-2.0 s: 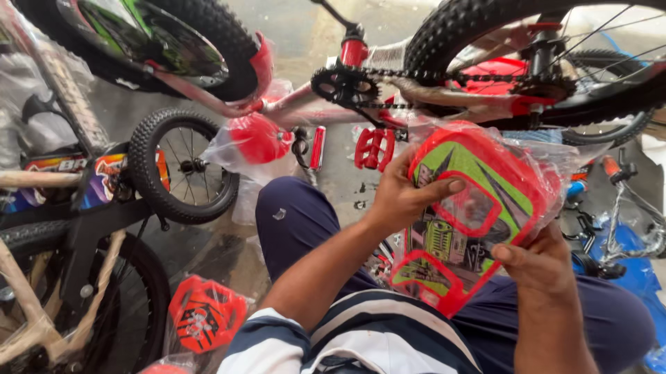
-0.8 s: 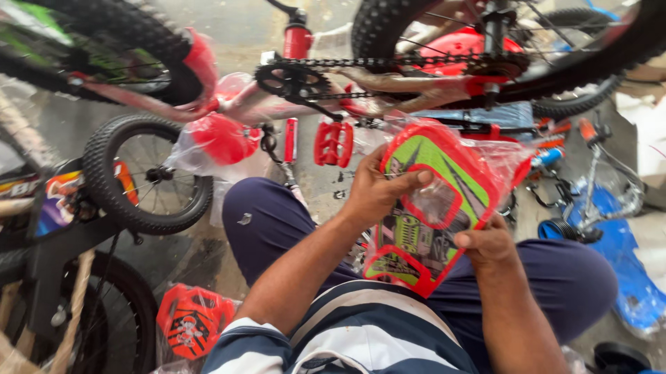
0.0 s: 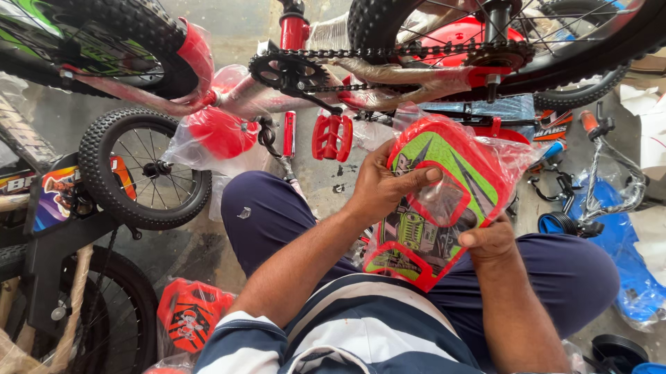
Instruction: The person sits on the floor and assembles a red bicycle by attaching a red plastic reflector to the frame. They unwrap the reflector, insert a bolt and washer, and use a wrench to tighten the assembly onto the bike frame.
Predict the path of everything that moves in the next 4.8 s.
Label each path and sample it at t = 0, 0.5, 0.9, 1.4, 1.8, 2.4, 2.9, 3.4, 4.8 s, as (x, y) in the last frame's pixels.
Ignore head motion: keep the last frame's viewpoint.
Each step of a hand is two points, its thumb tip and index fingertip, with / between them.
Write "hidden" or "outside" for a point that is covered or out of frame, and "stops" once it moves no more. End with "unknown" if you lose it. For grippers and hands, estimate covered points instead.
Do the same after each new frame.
red and green chain guard in plastic wrap: (433, 206) (429, 203) (431, 209) (421, 206) (425, 207) (420, 205) (382, 200) (377, 199) (372, 183)
left hand: (435, 172)/(428, 152) (426, 170)/(420, 149) (432, 179)/(428, 155) (419, 174)/(413, 154) (424, 199)/(389, 133) (397, 188)/(401, 132) (356, 183)/(317, 138) (323, 169)/(309, 127) (309, 141)/(289, 98)
right hand: (465, 240)/(451, 174) (459, 239)/(449, 187) (466, 242)/(452, 178) (449, 223)/(438, 190) (444, 220)/(440, 200) (439, 217)/(438, 194) (391, 205)/(386, 175) (359, 187)/(356, 153) (343, 153)/(340, 119)

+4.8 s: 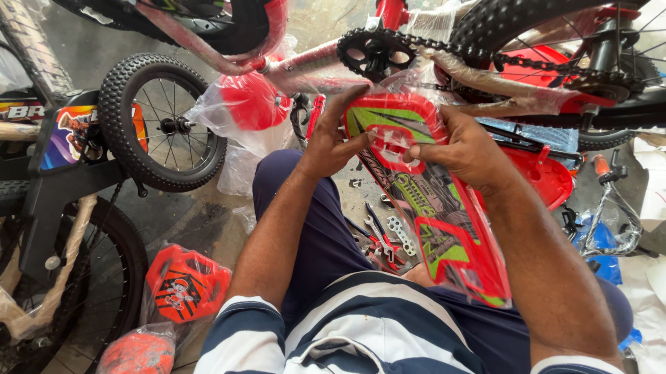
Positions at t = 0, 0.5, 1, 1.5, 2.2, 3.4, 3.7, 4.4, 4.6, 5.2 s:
red and green chain guard in plastic wrap: (432, 192) (428, 188) (426, 157) (422, 153) (421, 128) (471, 98) (474, 103) (479, 110) (473, 125) (483, 101)
red pedal with orange reflector: (393, 143) (393, 143) (393, 143) (393, 143) (393, 143) (433, 123) (432, 122) (436, 130) (444, 128) (430, 137)
left hand: (375, 135)/(363, 85) (373, 141)/(367, 94) (384, 162)/(355, 91) (385, 154)/(357, 98) (381, 114)/(347, 71) (417, 128)/(420, 117) (412, 128)/(424, 124) (448, 175)/(421, 115) (452, 148)/(447, 91) (466, 177)/(453, 77)
right hand: (412, 155)/(410, 119) (410, 160)/(412, 126) (420, 153)/(427, 122) (422, 148)/(440, 122) (426, 130)/(447, 91) (513, 118)/(535, 85) (518, 118)/(538, 80) (524, 125)/(554, 112) (521, 127)/(549, 111) (486, 116)/(539, 105)

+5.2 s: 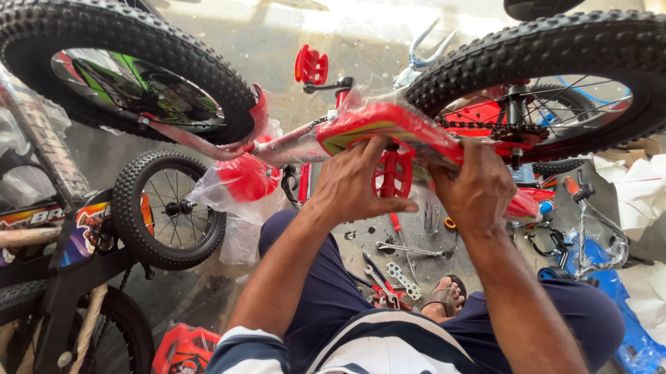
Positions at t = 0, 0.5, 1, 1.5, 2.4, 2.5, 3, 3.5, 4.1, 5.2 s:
red and green chain guard in plastic wrap: (427, 143) (424, 147) (425, 151) (412, 191) (393, 180) stops
left hand: (416, 209)/(389, 133) (345, 149)/(312, 114) (344, 148)/(318, 127) (301, 147)/(307, 145) (337, 160)/(346, 148) (336, 155)/(349, 147) (340, 160)/(348, 144) (340, 157)/(354, 150) (345, 154)/(359, 144) (348, 150)/(358, 144)
right hand: (426, 156)/(462, 142) (429, 159)/(455, 139) (431, 162)/(455, 137) (391, 167)/(394, 141) (311, 120)/(316, 121) (306, 130)/(299, 133) (316, 113)/(320, 120) (315, 121)/(320, 115) (316, 121)/(325, 115) (321, 118)/(325, 113)

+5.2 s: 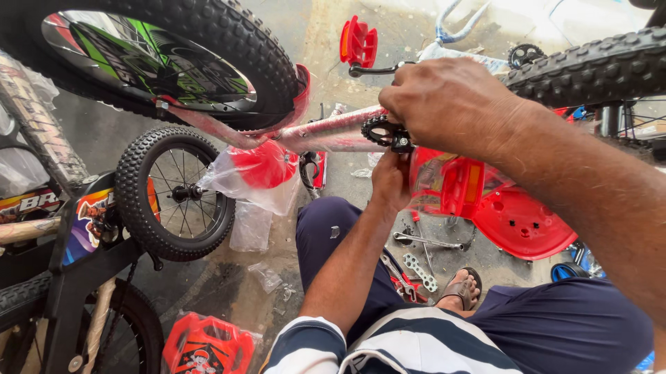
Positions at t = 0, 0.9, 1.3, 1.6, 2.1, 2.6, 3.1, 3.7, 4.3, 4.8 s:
small steel wrench: hidden hidden hidden hidden hidden hidden (477, 296) (456, 293) (451, 289) (464, 268)
left hand: (395, 143)/(408, 138) (396, 144)/(410, 140) (397, 145)/(411, 140) (398, 142)/(407, 139) (396, 146)/(409, 136) (398, 148)/(414, 143) (403, 150)/(424, 141) (396, 144)/(417, 137) (394, 151)/(412, 141) (357, 179)/(370, 182)
right hand: (404, 120)/(407, 113) (405, 125)/(412, 115) (411, 128)/(409, 115) (399, 128)/(407, 115) (410, 128)/(407, 116) (475, 175)/(472, 160) (486, 294)/(480, 285) (470, 300)/(463, 294) (468, 297)/(460, 293) (475, 276)/(462, 280)

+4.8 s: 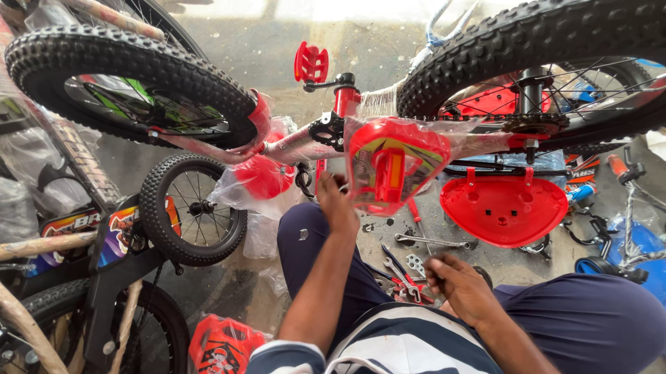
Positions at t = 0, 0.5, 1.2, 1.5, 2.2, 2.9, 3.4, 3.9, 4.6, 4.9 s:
red and green chain guard in plastic wrap: (395, 164) (395, 164) (395, 164) (395, 164) (390, 155) (372, 153) (356, 140) (347, 140) (358, 142) (358, 142)
red children's bicycle: (333, 135) (333, 135) (333, 135) (333, 135) (333, 135) (333, 135) (324, 134) (318, 138) (332, 140) (335, 136)
red pedal with orange reflector: (389, 175) (389, 175) (389, 175) (389, 175) (379, 167) (366, 169) (344, 166) (340, 161) (345, 164) (345, 164)
small steel wrench: (429, 252) (403, 232) hidden hidden hidden hidden hidden hidden hidden hidden
small metal bolt: (342, 188) (390, 218) hidden hidden hidden hidden hidden hidden hidden hidden
left hand: (324, 178)/(336, 179) (401, 236)/(391, 226) (325, 237)/(319, 231) (347, 189)/(327, 175) (388, 176)/(363, 152) (378, 178)/(357, 155) (345, 179)/(334, 139) (346, 175)/(329, 140) (307, 133)/(303, 118) (309, 135)/(301, 116)
right hand: (438, 259)/(428, 264) (407, 239)/(402, 247) (408, 255)/(407, 255) (386, 220)/(392, 212) (424, 171)/(430, 168) (482, 141)/(519, 106) (501, 98)/(545, 39) (480, 84)/(535, 20) (523, 73)/(566, 14) (466, 78)/(513, 19)

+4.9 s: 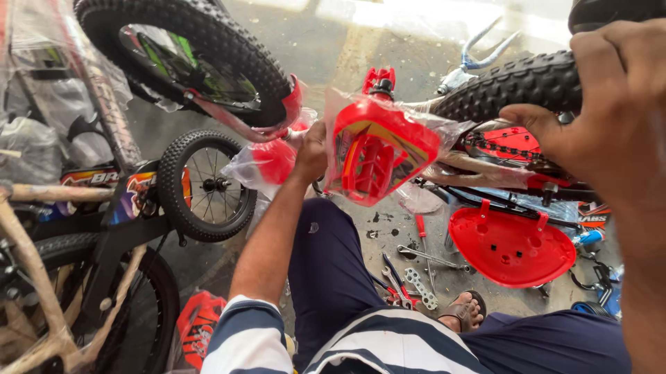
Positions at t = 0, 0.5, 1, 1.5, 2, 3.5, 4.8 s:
red and green chain guard in plastic wrap: (382, 151) (366, 155) (418, 171) (414, 171) (414, 173) (401, 169) (420, 176)
left hand: (332, 137)/(328, 118) (342, 123)/(339, 110) (313, 128)/(317, 120) (366, 133)/(347, 88) (331, 150)/(314, 129) (334, 166)/(335, 153) (327, 153)/(321, 118)
right hand: (513, 113)/(574, 66) (379, 191)/(386, 177) (435, 156)/(450, 140) (435, 156)/(447, 145) (404, 171)/(406, 150) (380, 162)/(371, 144) (360, 142)/(331, 137)

